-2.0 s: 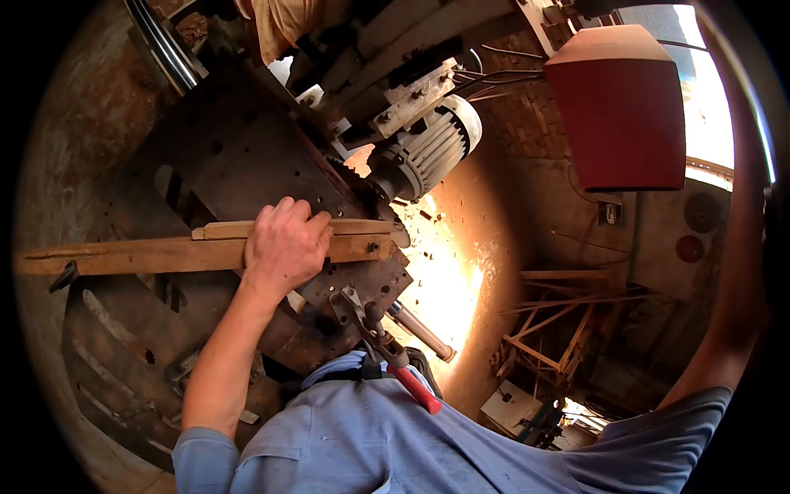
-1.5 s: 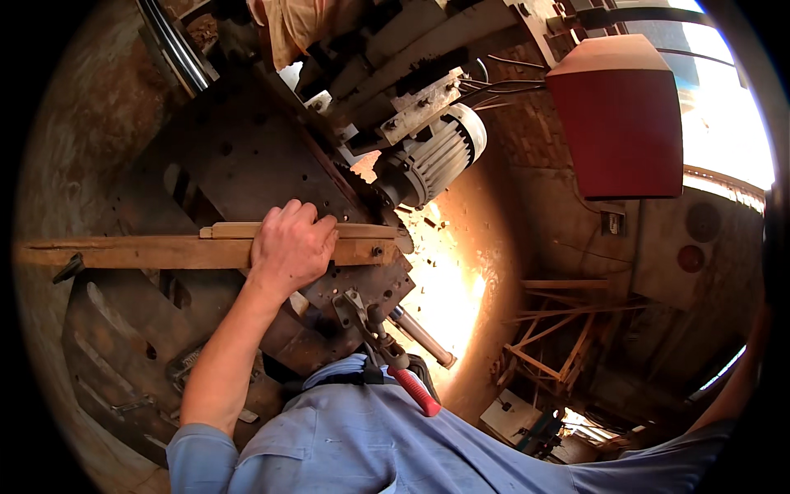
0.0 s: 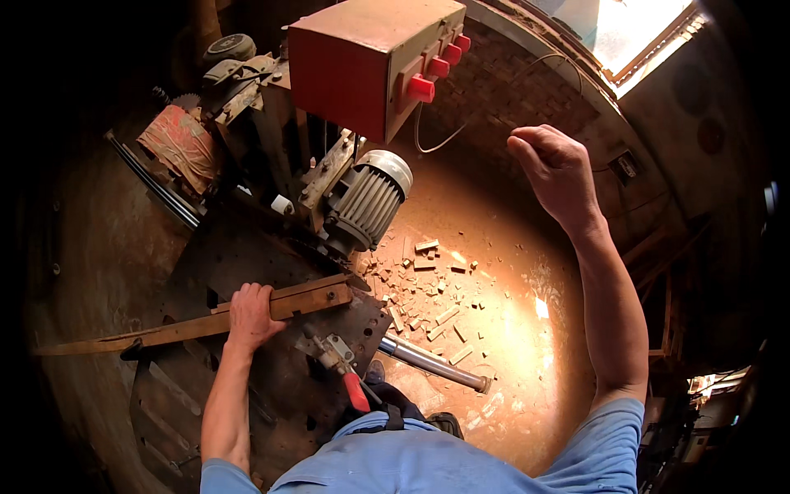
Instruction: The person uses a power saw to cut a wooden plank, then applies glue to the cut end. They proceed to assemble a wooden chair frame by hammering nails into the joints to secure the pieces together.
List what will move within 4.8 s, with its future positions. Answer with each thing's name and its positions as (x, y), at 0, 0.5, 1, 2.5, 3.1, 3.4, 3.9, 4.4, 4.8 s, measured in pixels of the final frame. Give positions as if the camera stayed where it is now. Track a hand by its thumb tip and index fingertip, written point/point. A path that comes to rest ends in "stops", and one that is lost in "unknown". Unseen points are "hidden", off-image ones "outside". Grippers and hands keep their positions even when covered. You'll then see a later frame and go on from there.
short wooden plank: (281, 294) (314, 314) (309, 313) (300, 312) (304, 315) (306, 316) (306, 316) (307, 315) (319, 312)
metal sliding saw table: (247, 348) (247, 348) (247, 348) (255, 373) (250, 376) (257, 377) stops
left hand: (281, 321)/(272, 294) (321, 339)/(306, 309) (285, 324)/(281, 318) (267, 325)/(267, 316) (268, 328)/(267, 317) (273, 330)/(271, 318) (272, 330)/(271, 318) (272, 330)/(272, 317) (322, 341)/(319, 301)
right hand: (508, 141)/(510, 134) (421, 75)/(414, 79) (497, 237)/(485, 250) (389, 371)/(381, 370) stops

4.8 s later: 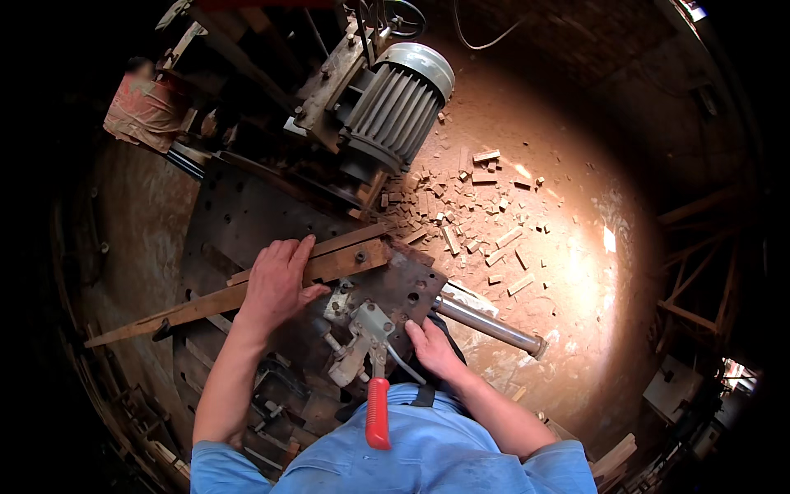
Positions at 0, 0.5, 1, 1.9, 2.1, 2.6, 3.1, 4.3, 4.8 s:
left hand: (317, 285)/(310, 239) (316, 282)/(312, 240) (311, 277)/(309, 236) (300, 255)/(301, 243) (269, 266)/(270, 255) (258, 270)/(262, 258) (261, 271)/(262, 258) (310, 279)/(302, 235) (309, 279)/(302, 237)

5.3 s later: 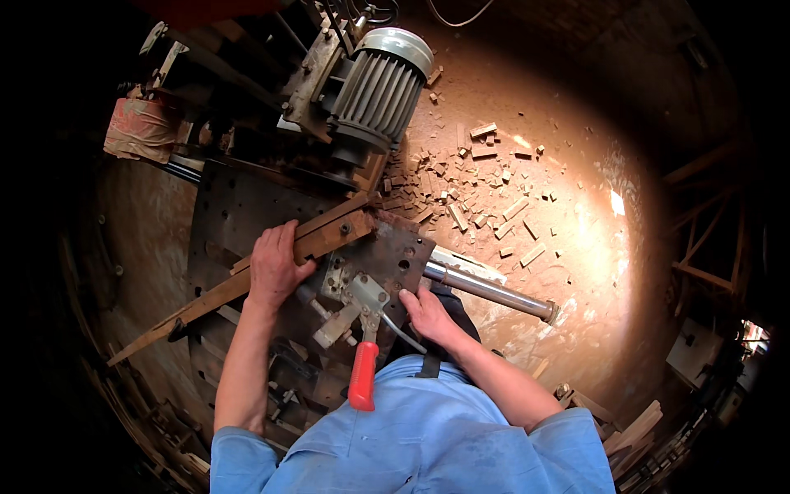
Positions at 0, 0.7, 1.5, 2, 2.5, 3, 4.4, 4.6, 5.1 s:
short wooden plank: (304, 228) (299, 226) (295, 224) (306, 222) (316, 229) (248, 285) (261, 426) (273, 437) (315, 454)
metal sliding saw table: (285, 299) (280, 294) (278, 289) (288, 286) (301, 288) (303, 316) stops
left hand: (308, 259)/(296, 222) (304, 259)/(293, 219) (304, 256)/(291, 219) (316, 254)/(302, 220) (310, 246)/(310, 223) (243, 305)/(226, 280) (281, 437)/(262, 435) (294, 449)/(276, 448) (334, 463)/(325, 461)
right hand: (402, 291)/(401, 288) (400, 287)/(401, 284) (398, 281)/(399, 283) (406, 282)/(407, 286) (414, 287)/(418, 287) (399, 275)/(398, 267) outside outside outside

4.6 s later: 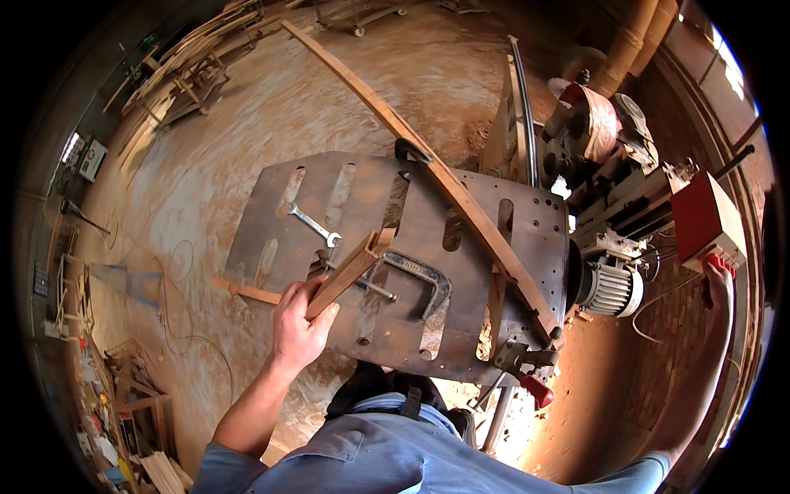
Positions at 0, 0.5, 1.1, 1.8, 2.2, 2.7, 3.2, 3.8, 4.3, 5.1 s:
short wooden plank: (342, 278) (304, 319) (223, 400) (146, 367) (110, 345) (93, 337) (76, 322) (69, 319) (68, 330) (75, 373)
left hand: (333, 306)/(323, 280) (302, 346)/(295, 331) (228, 408)/(219, 396) (148, 367)/(145, 365) (111, 346)/(113, 352) (94, 335)/(94, 340) (76, 319)/(78, 321) (69, 316)/(70, 319) (68, 326)/(69, 332) (74, 367)/(76, 373)
right hand: (708, 260)/(709, 269) (711, 241)/(713, 240) (220, 362)/(225, 334) (142, 328)/(145, 331) (124, 282)/(126, 284) (152, 264)/(155, 266) (116, 258)/(118, 259) (110, 259)/(110, 259) (74, 276)/(75, 277) (77, 332)/(78, 331)

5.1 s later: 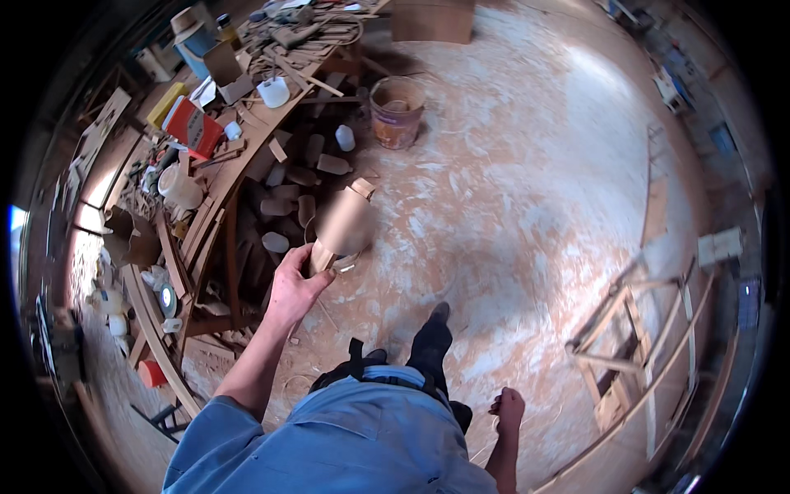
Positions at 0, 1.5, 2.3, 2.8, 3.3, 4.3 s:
short wooden plank: (327, 245) (287, 116) (275, 107) (275, 101) (276, 100) (293, 85)
glue brush: hidden (269, 83) (277, 69) (278, 52) (282, 49) (285, 42)
left hand: (329, 275)/(317, 247) (305, 113)/(283, 122) (290, 109)/(267, 110) (290, 103)/(266, 104) (291, 99)/(269, 103) (285, 80)/(298, 93)
right hand: (505, 387)/(499, 389) (265, 76)/(269, 82) (275, 56)/(278, 63) (283, 44)/(279, 49) (291, 41)/(286, 44) (292, 31)/(288, 36)

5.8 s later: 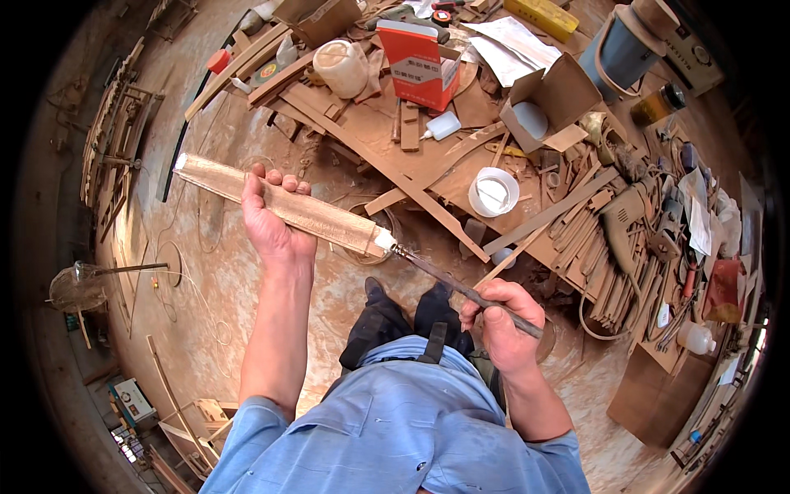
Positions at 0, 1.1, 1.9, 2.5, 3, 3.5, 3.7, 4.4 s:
short wooden plank: (286, 206) (289, 207) (310, 209) (308, 206) (271, 249) (229, 335) (225, 399) outside
glue brush: (459, 285) (452, 300) (455, 274) (484, 258) (516, 203) (515, 219) hidden hidden
left hand: (252, 175)/(261, 167) (255, 178)/(264, 180) (276, 185)/(285, 187) (275, 182)/(285, 183) (250, 246)/(252, 237) (225, 332)/(226, 324) (222, 394)/(223, 392) outside
right hand: (485, 311)/(479, 291) (480, 330)/(474, 307) (462, 294)/(461, 278) (495, 274)/(491, 263) (541, 198)/(536, 206) (495, 246)/(488, 259) (393, 302)/(397, 302) (251, 372)/(257, 371)

